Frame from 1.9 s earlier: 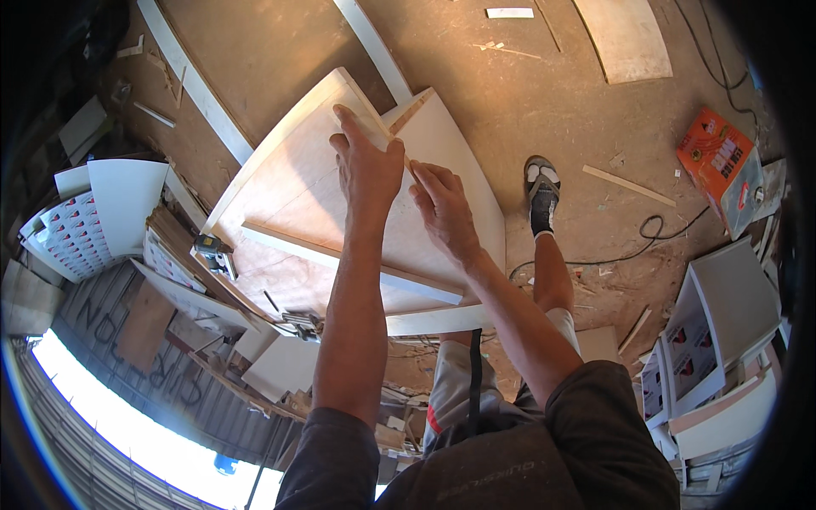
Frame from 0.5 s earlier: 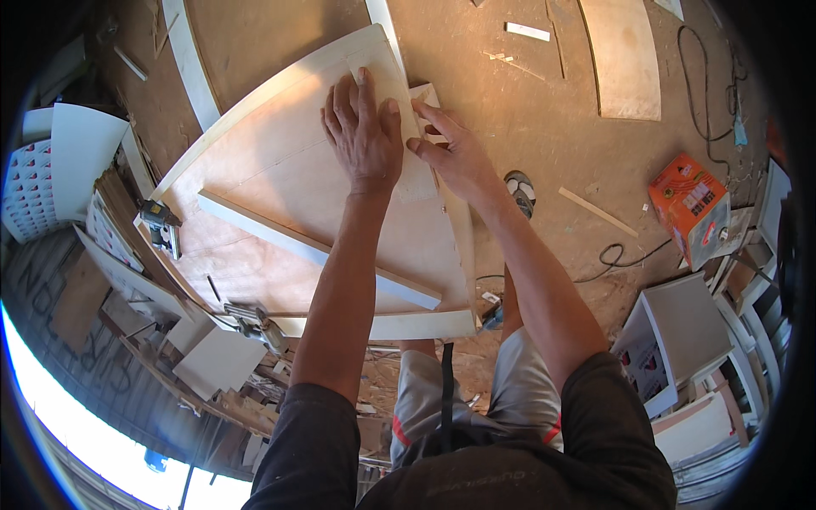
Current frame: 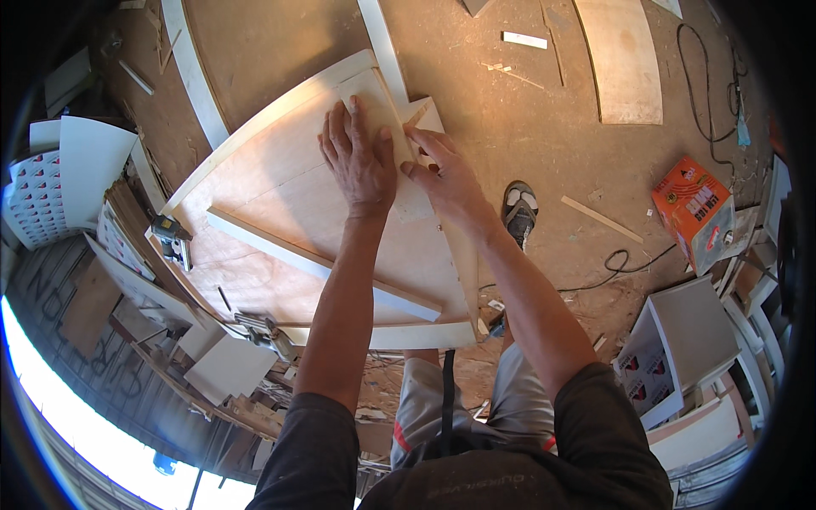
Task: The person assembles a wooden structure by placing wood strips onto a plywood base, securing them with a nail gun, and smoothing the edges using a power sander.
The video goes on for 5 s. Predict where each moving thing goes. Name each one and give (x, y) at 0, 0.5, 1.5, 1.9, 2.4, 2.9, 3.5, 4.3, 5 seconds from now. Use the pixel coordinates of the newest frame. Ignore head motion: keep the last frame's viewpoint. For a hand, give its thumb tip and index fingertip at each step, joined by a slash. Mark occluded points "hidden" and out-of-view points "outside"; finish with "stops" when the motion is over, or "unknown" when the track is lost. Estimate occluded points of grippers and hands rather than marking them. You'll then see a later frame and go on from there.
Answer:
short plywood strip: (381, 117) (376, 116) (405, 135) (405, 135) (405, 135) (405, 135) (401, 142) (395, 153) (384, 134)
grey pneumatic nail gun with hose: (265, 334) (265, 334) (265, 334) (279, 336) (263, 332) (139, 399) outside (698, 277) (647, 173)
left hand: (387, 128)/(353, 96) (385, 126)/(353, 94) (328, 215)/(289, 191) (273, 339)/(279, 344) (259, 333)/(263, 336) (152, 407)/(133, 399) unknown
right hand: (406, 165)/(408, 128) (405, 165)/(407, 130) (419, 146)/(430, 112) (468, 174)/(486, 136) (498, 328)/(503, 303) outside outside (681, 333)/(684, 337) (649, 212)/(655, 217)

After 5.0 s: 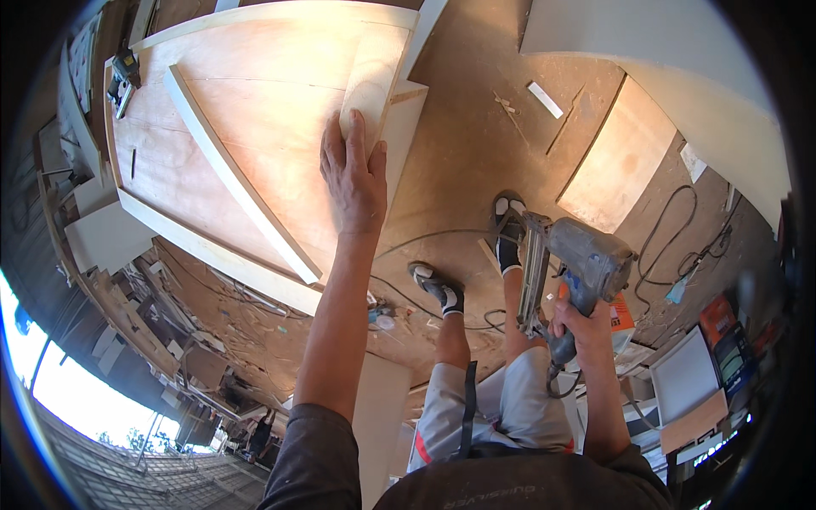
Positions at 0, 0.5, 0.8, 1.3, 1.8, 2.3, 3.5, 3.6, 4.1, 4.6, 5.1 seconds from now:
short plywood strip: (369, 92) (361, 88) (356, 103) (356, 97) (356, 91) (356, 99) (359, 90) (363, 90) (376, 90) (365, 93) (216, 219)
grey pneumatic nail gun with hose: (576, 270) (559, 283) (556, 292) (535, 300) (540, 302) (537, 302) (538, 292) (540, 293) (536, 301) (547, 307) (275, 372)
left hand: (381, 145)/(357, 111) (375, 145)/(355, 113) (352, 145)/(361, 115) (374, 159)/(350, 110) (373, 158)/(355, 109) (372, 152)/(354, 110) (378, 160)/(351, 112) (379, 150)/(355, 111) (375, 147)/(358, 108) (367, 160)/(346, 112) (248, 251)/(222, 236)
right hand: (558, 301)/(561, 308) (545, 307)/(547, 310) (541, 312)/(544, 318) (521, 320)/(524, 328) (524, 321)/(528, 326) (523, 321)/(524, 328) (531, 299)/(531, 297) (531, 298)/(531, 297) (530, 298)/(530, 296) (531, 308)/(537, 297) (332, 348)/(316, 288)

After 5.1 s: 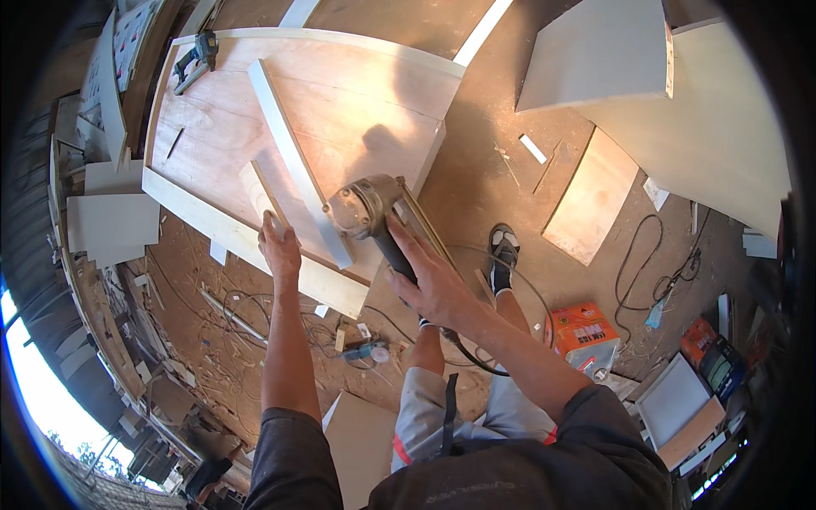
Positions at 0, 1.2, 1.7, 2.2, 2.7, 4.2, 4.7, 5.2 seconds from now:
short plywood strip: (263, 196) (273, 220) stops
grey pneumatic nail gun with hose: (386, 229) (289, 142) (310, 150) (334, 161) (267, 177) (284, 186) stops
teal disc sander: (366, 352) (366, 352) (369, 349) (363, 361) (338, 419) (500, 286) (529, 244) (490, 138)
left hand: (290, 228)/(266, 211) (407, 412)/(399, 406) (361, 349)/(365, 357) (357, 355)/(356, 366) (348, 427)/(329, 412) (494, 389)/(464, 344) (535, 327)/(487, 288) (503, 184)/(455, 157)
right hand: (391, 277)/(394, 214) (290, 191)/(268, 167) unknown

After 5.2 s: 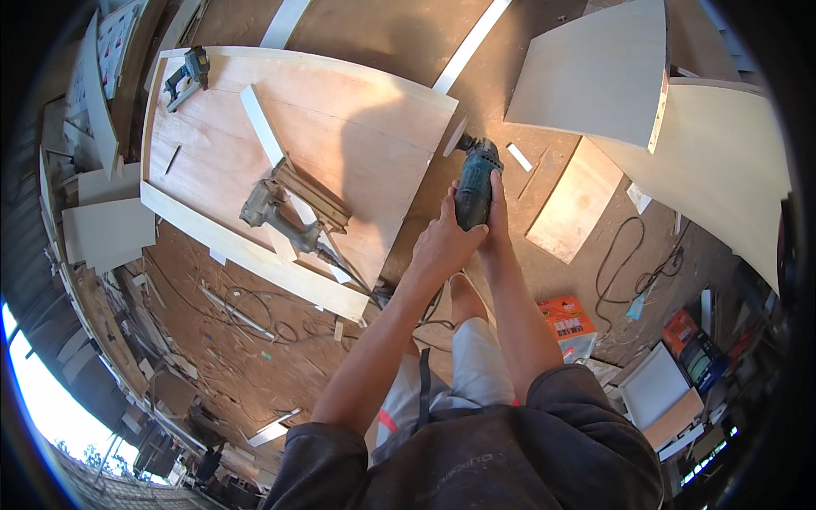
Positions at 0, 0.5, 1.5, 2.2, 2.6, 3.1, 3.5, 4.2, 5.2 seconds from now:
teal disc sander: (476, 182) (464, 167) (455, 204) (442, 234) (457, 202) (414, 291) (439, 238) (411, 306) (394, 326)
left hand: (483, 231)/(444, 198) (482, 211)/(440, 177) (456, 242)/(425, 215) (438, 273)/(412, 249) (451, 243)/(423, 219) (411, 328)/(386, 305) (430, 280)/(406, 251) (399, 335)/(383, 313) (339, 330)/(334, 329)
right hand: (498, 171)/(467, 179) (490, 155)/(463, 165) (468, 190)/(443, 197) (448, 225)/(425, 233) (465, 193)/(441, 201) (417, 281)/(404, 288) (445, 229)/(429, 235) (421, 292)/(401, 299) (412, 302)/(389, 312)

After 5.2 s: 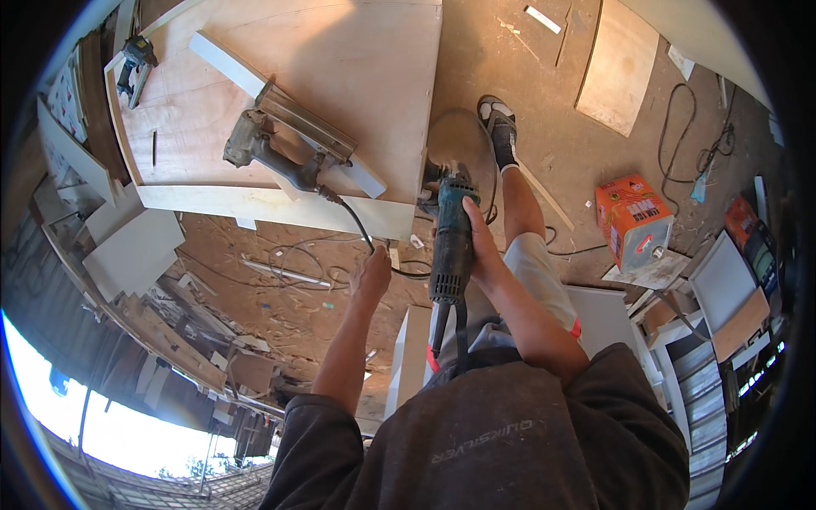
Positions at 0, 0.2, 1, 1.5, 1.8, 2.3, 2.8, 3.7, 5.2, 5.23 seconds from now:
teal disc sander: (453, 233) (444, 256) (472, 146) (535, 62) (570, 111) (555, 75) outside (485, 87) (545, 74) (546, 70)
left hand: (387, 258)/(381, 258) (388, 254)/(383, 253) (392, 249)/(387, 243) (411, 48)/(390, 25) (432, 12)/outside outside outside outside (551, 159)/(538, 135) (548, 164)/(535, 141)
right hand: (468, 197)/(442, 218) (461, 220)/(437, 239) (481, 119)/(453, 137) (537, 51)/(504, 65) (573, 109)/(537, 120) (553, 78)/(515, 89) (521, 1)/(489, 18) (501, 84)/(466, 109) (548, 81)/(548, 87) (549, 77)/(549, 83)

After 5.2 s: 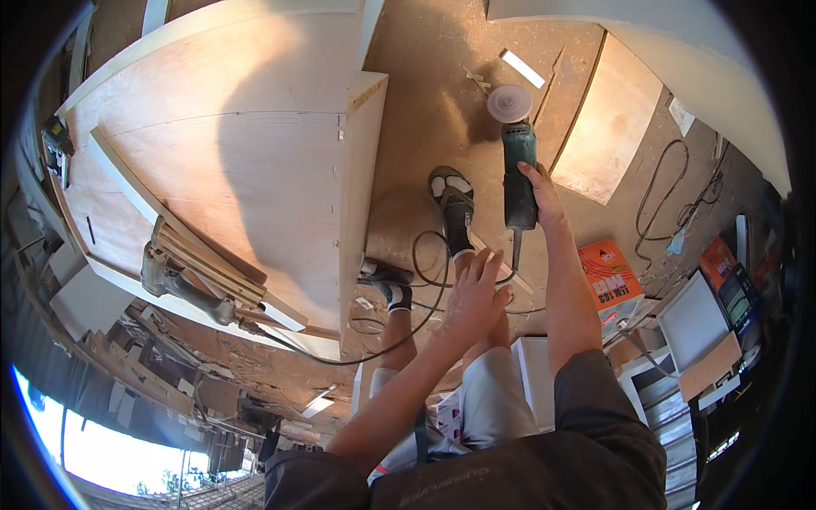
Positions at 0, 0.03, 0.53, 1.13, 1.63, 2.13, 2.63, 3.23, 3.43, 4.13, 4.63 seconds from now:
short plywood strip: hidden hidden hidden hidden (184, 329) (203, 295) (209, 317) (316, 99) (315, 97) (311, 87) (314, 83)
grey pneumatic nail gun with hose: (189, 280) (189, 280) (189, 280) (189, 280) (189, 280) (182, 281) (172, 329) (486, 347) (484, 338) (476, 323) (478, 318)
teal disc sander: (518, 166) (520, 159) (516, 136) (497, 139) (513, 145) stops
left hand: (505, 290)/(495, 255) (500, 294)/(490, 261) (448, 339)/(441, 318) (438, 347)/(432, 326) (240, 331)/(225, 316) (212, 291)/(197, 278) (202, 312)/(191, 294) (309, 167)/(280, 130) (339, 161)/(277, 118) (342, 155)/(280, 99) (344, 157)/(279, 100)
right hand: (521, 163)/(520, 164) (523, 157)/(522, 158) (528, 140)/(523, 142) (507, 149)/(516, 148) (510, 275)/(514, 263) (212, 323)/(198, 291) (210, 381)/(193, 326) (457, 389)/(483, 345) (453, 379)/(465, 361) (448, 364)/(461, 337) (451, 359)/(463, 330)

